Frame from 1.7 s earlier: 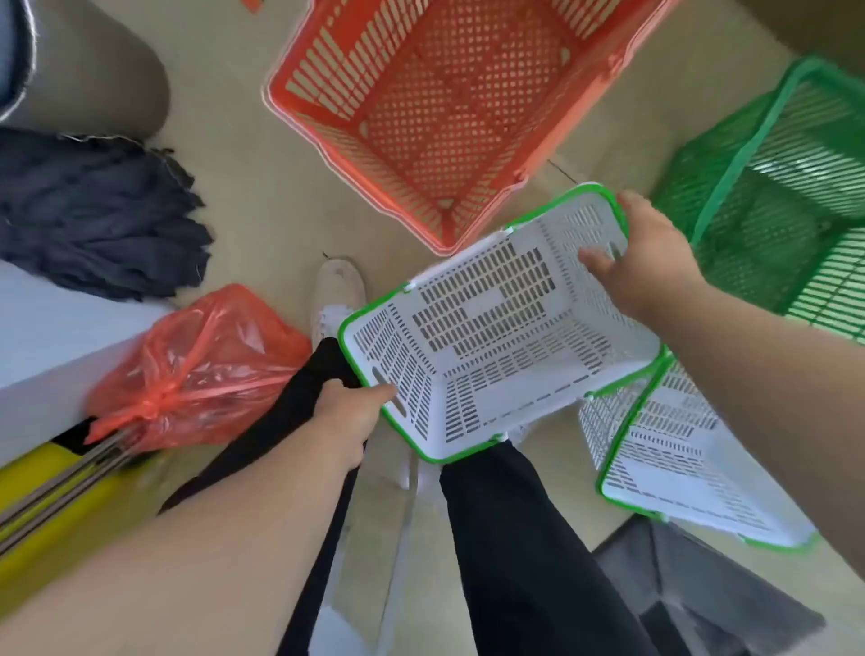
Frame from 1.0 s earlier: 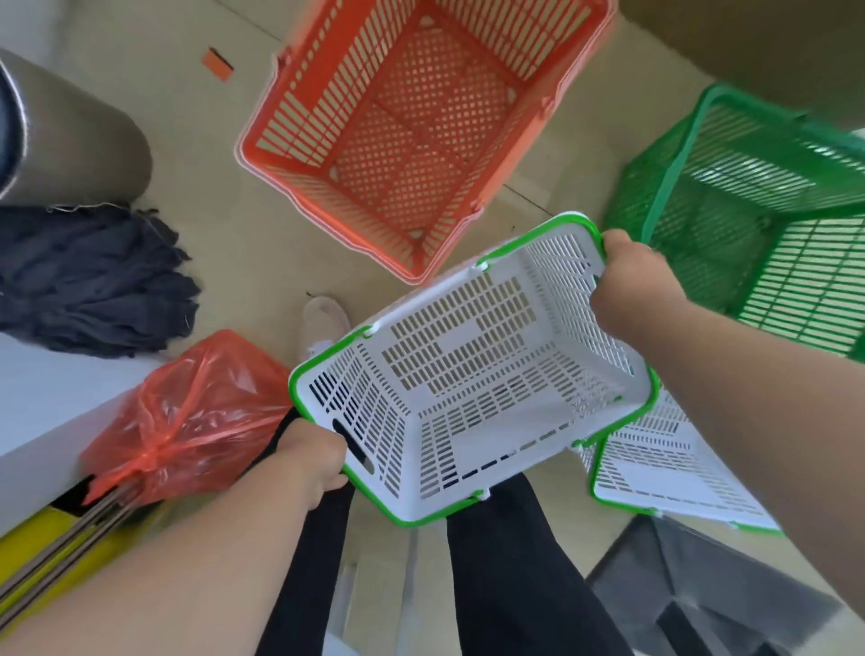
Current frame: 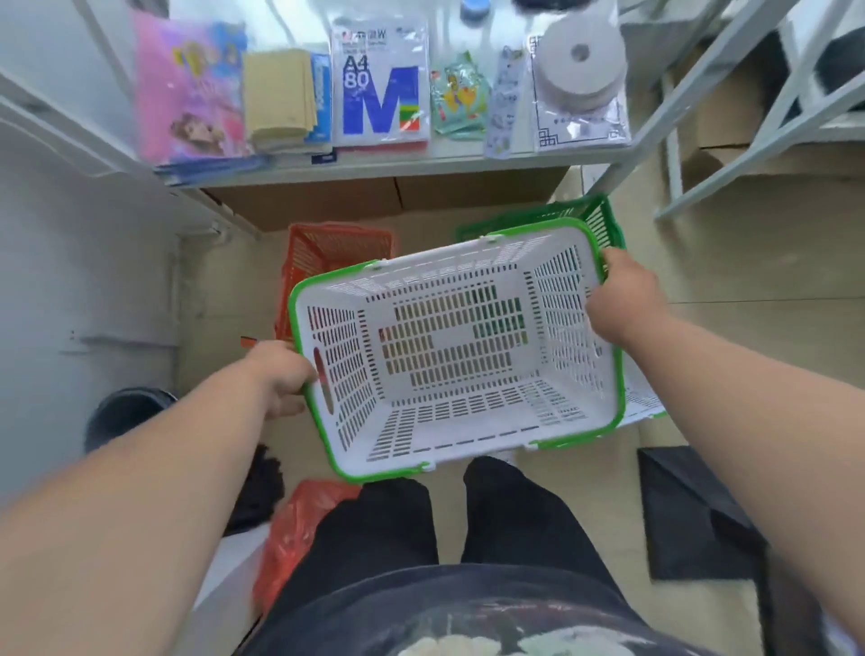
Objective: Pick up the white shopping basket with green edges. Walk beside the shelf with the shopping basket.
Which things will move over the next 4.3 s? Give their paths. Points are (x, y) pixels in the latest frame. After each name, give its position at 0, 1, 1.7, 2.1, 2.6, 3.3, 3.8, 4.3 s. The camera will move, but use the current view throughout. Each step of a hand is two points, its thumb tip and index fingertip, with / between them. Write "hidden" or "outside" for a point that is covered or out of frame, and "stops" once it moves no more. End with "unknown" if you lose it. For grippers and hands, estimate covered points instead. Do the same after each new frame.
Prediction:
white shopping basket with green edges: (457, 352) (594, 333) (618, 354) (634, 357) (630, 380) (606, 371) (594, 370) (590, 373)
white shopping basket with green edges: (638, 395) (638, 395) (638, 395) (638, 395) (638, 395) (638, 395) (638, 395) (565, 392)
left hand: (308, 389)/(320, 371) (462, 344)/(478, 329) (504, 375)/(511, 374) (541, 383)/(546, 382) (539, 401)/(546, 396) (537, 387)/(520, 376) (534, 385)/(526, 376) (537, 388)/(512, 378)
right hand: (605, 287)/(600, 269) (747, 300)/(745, 292) (734, 312)/(739, 308) (740, 331)/(755, 323) (736, 359)/(740, 353) (689, 350)/(692, 340) (661, 351)/(673, 333) (669, 360)/(680, 340)

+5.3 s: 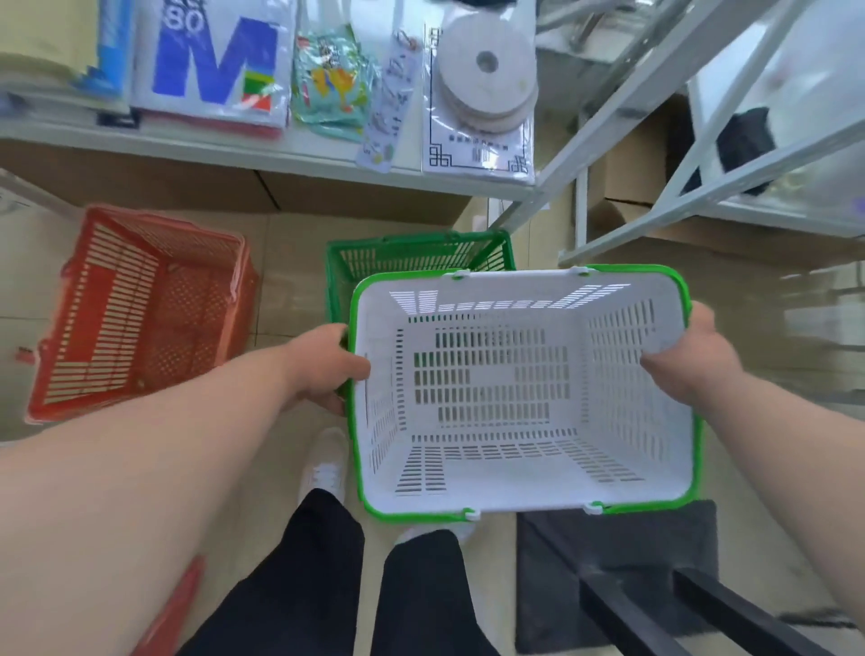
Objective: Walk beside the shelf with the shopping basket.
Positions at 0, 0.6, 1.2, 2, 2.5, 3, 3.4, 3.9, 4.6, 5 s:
white shopping basket with green edges: (520, 390) (430, 292) (428, 285) (406, 301) (400, 305) (383, 288) (323, 286) (157, 299) (11, 316) (8, 310)
green shopping basket: (419, 260) (419, 260) (419, 260) (419, 260) (385, 271) (343, 251) (240, 234) outside outside outside
left hand: (361, 377)/(371, 358) (282, 280)/(299, 271) (310, 270)/(304, 273) (316, 288)/(317, 295) (305, 302)/(300, 309) (260, 294)/(261, 297) (163, 322)/(173, 319) outside/(13, 395) outside outside
right hand: (649, 350)/(688, 319) (539, 261)/(568, 233) (523, 262)/(544, 229) (480, 281)/(490, 265) (474, 286)/(487, 271) (477, 262)/(489, 239) (444, 243)/(452, 211) (295, 186)/(283, 150) (64, 162)/(32, 138) (43, 157)/(23, 137)

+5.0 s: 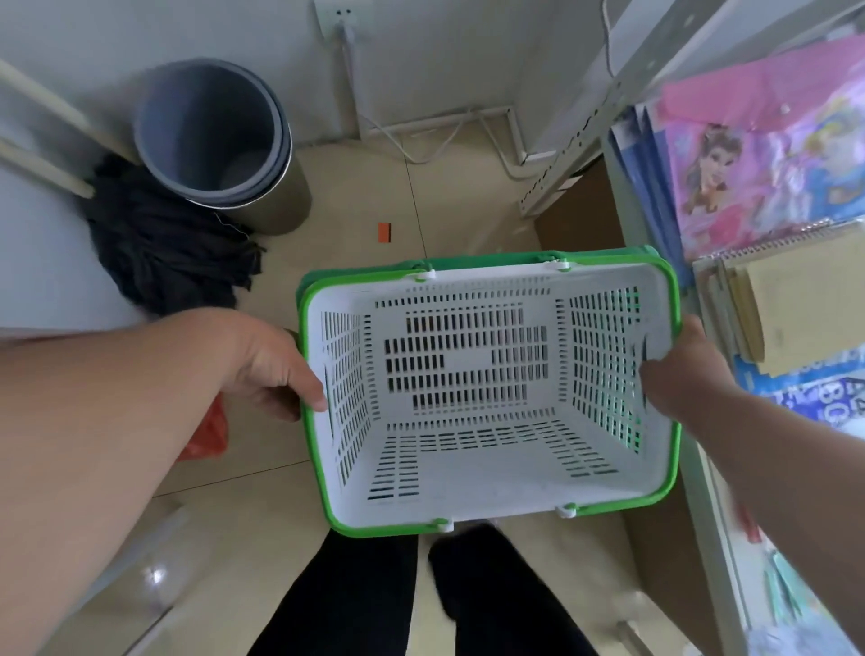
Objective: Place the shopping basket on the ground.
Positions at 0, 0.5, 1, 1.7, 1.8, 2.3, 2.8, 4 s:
white shopping basket with green edges: (487, 390) (500, 396) (470, 381) (458, 372) (459, 371) (443, 360) (390, 336) (417, 141)
green shopping basket: (484, 376) (496, 387) (469, 375) (456, 367) (457, 366) (441, 355) (388, 325) (415, 135)
red shopping basket: hidden hidden hidden hidden hidden hidden (429, 344) (448, 204)
left hand: (318, 416)/(337, 395) (327, 404)/(345, 392) (344, 371)/(343, 373) (357, 364)/(355, 361) (351, 364)/(356, 362) (309, 361)/(326, 355) (154, 365)/(197, 336) (238, 160)/(270, 153)
right hand: (657, 370)/(666, 336) (665, 375)/(670, 350) (600, 363)/(604, 347) (561, 350)/(571, 341) (559, 347)/(561, 344) (557, 333)/(555, 328) (571, 267)/(574, 265) (556, 84)/(548, 79)

